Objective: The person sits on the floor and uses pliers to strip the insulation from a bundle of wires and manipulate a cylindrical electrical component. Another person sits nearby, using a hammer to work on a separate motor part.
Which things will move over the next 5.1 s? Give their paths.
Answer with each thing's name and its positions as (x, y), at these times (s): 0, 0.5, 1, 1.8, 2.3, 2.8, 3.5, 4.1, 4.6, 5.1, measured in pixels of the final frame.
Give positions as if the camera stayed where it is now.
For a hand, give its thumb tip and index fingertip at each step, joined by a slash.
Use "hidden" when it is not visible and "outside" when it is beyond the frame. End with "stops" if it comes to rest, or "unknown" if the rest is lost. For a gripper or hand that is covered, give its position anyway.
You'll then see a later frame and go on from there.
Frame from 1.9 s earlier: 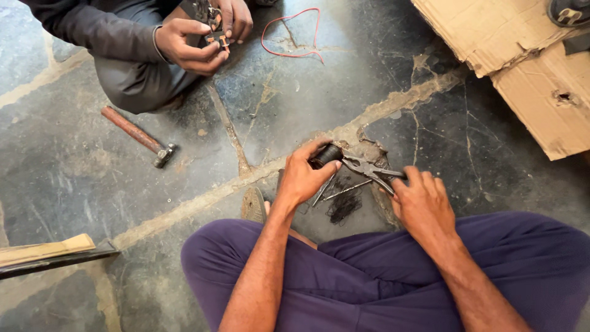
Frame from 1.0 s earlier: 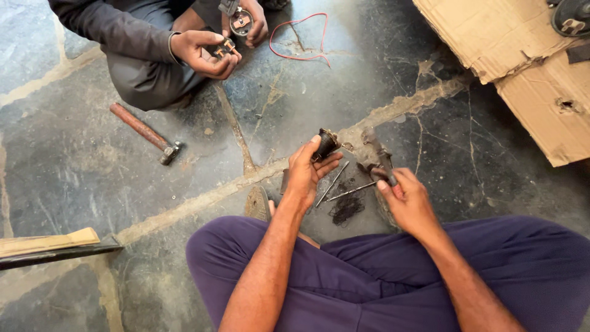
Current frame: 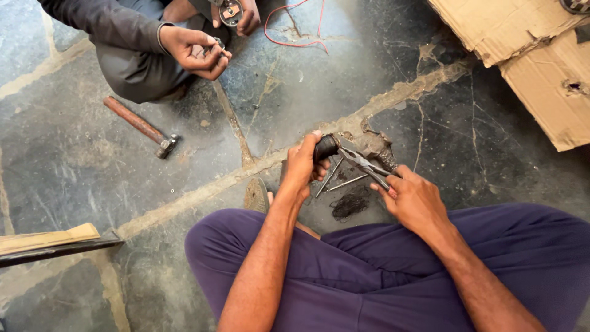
metal pliers with red handle: (366, 166) (366, 178) (371, 177) (369, 169) (368, 173) (388, 154) (368, 156) (356, 166) (385, 156) (371, 156)
black cylindrical wire coil: (325, 148) (323, 155) (327, 153) (330, 149) (329, 148) (321, 136) (327, 141) (318, 146) (314, 142) (328, 142)
left hand: (316, 134)/(326, 151) (314, 136)/(323, 156) (316, 137)/(323, 154) (322, 139)/(329, 141) (319, 136)/(332, 134) (306, 124)/(328, 124) (325, 133)/(332, 129) (311, 130)/(323, 145) (300, 128)/(324, 128) (338, 145)/(327, 126)
right hand: (376, 189)/(388, 189) (372, 196)/(392, 212) (374, 197)/(385, 196) (375, 193)/(385, 193) (370, 197)/(378, 217) (379, 178)/(380, 168) (393, 185)/(386, 159) (361, 198)/(369, 214) (381, 178)/(386, 179) (381, 182)/(382, 159)

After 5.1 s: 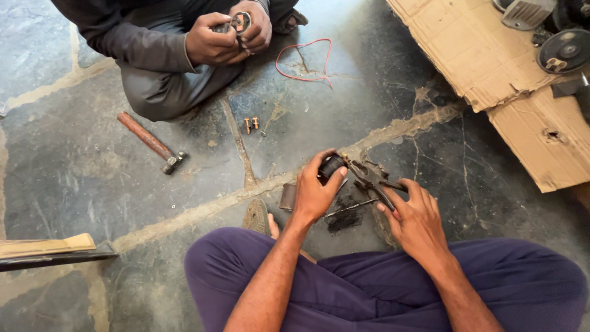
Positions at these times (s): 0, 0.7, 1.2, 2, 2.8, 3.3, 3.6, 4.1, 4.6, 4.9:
metal pliers with red handle: (372, 183) (376, 186) (369, 197) (374, 192) (365, 199) (372, 192) (374, 193) (365, 200) (372, 201) (376, 200)
right hand: (381, 207)/(383, 186) (381, 211)/(392, 213) (376, 216)/(376, 235) (375, 212)/(382, 197) (373, 219)/(369, 236) (373, 214)/(377, 200) (375, 216)/(384, 218) (374, 220)/(373, 241) (392, 224)/(383, 247) (377, 227)/(371, 231)

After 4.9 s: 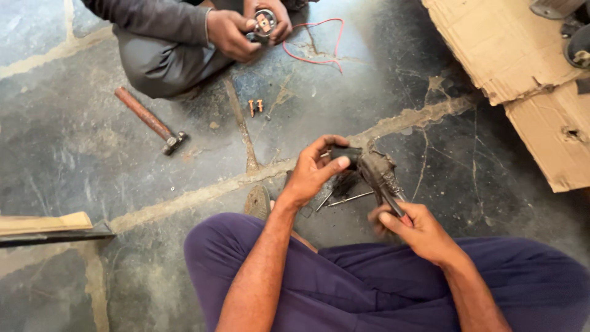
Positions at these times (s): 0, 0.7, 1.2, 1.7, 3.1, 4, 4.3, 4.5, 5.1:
metal pliers with red handle: (382, 188) (368, 187) (364, 204) (396, 177) (412, 175) (415, 170) stops
black cylindrical wire coil: (346, 158) (331, 166) (331, 171) (326, 159) (312, 154) (308, 141) (355, 177) (359, 191) (359, 178)
left hand: (344, 160)/(346, 143) (324, 143)/(337, 152) (330, 152)/(336, 164) (319, 142)/(324, 150) (314, 141)/(305, 138) (291, 128)/(306, 139) (342, 162)/(348, 162) (354, 175)/(359, 175) (358, 186)/(350, 168)
right hand: (382, 215)/(375, 218) (377, 212)/(380, 194) (371, 227)/(382, 241) (395, 198)/(407, 201) (418, 171)/(417, 164) (435, 177)/(443, 143) (383, 195)/(390, 158) (383, 200)/(382, 164) (391, 205)/(383, 189)

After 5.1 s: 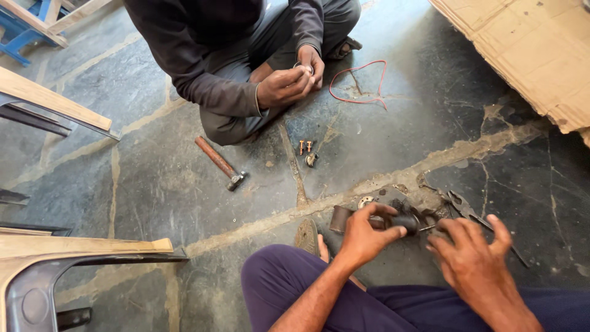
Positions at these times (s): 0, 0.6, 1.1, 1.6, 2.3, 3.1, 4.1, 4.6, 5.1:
black cylindrical wire coil: (402, 224) (398, 209) (424, 247) (396, 233) (394, 226) (436, 226) (411, 293) (467, 253) (474, 236)
left hand: (401, 232)/(393, 213) (395, 216)/(383, 201) (407, 247)/(419, 236) (406, 237)/(405, 224) (384, 221)/(397, 207) (413, 239)/(416, 225) (380, 206)/(381, 202) (354, 193)/(350, 182) (429, 262)/(426, 231)
right hand: (438, 254)/(428, 236) (425, 251)/(424, 244) (470, 219)/(474, 217) (464, 221)/(468, 218) (465, 214)/(479, 206) (430, 244)/(434, 221) (412, 308)/(399, 272) (459, 264)/(466, 231) (462, 246)/(473, 218)

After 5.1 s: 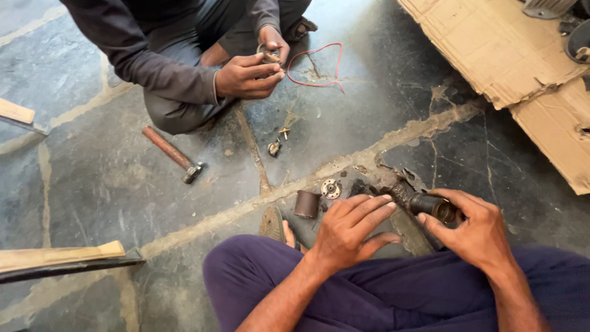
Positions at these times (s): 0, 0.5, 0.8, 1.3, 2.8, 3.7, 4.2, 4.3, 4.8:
black cylindrical wire coil: (433, 208) (409, 221) (404, 223) (376, 235) (409, 215) (419, 197) (405, 209) (420, 200) (432, 186)
left hand: (394, 237)/(392, 207) (377, 218)/(381, 208) (375, 214)/(377, 207) (345, 195)/(348, 192) (367, 201)/(367, 202) (357, 193)/(348, 165) (375, 205)/(379, 196) (367, 199)/(373, 194) (332, 180)/(322, 163)
right hand: (422, 219)/(432, 192) (407, 234)/(410, 203) (397, 234)/(406, 210) (381, 254)/(382, 219) (412, 235)/(405, 205) (411, 215)/(414, 183) (415, 225)/(408, 195) (433, 213)/(422, 185) (426, 202)/(442, 175)

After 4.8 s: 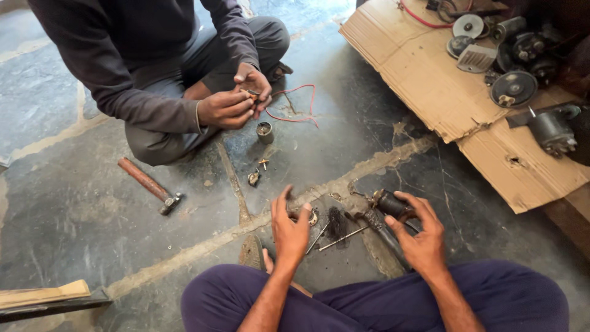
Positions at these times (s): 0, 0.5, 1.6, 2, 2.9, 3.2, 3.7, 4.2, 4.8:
black cylindrical wire coil: (392, 205) (401, 200) (391, 245) (418, 184) (368, 206) (364, 240) (365, 262) (376, 239) (365, 226)
left hand: (304, 204)/(294, 188) (351, 236)/(351, 216) (305, 204)/(312, 197) (317, 217)/(318, 186) (347, 220)/(347, 218) (333, 216)/(332, 215) (306, 199)/(304, 191) (356, 249)/(361, 209) (365, 241)/(356, 213)
right hand: (388, 219)/(399, 194) (395, 216)/(398, 191) (401, 254)/(392, 223) (411, 206)/(424, 184) (372, 222)/(373, 200) (370, 257)/(364, 226) (377, 279)/(359, 253) (392, 249)/(382, 225) (367, 241)/(362, 205)

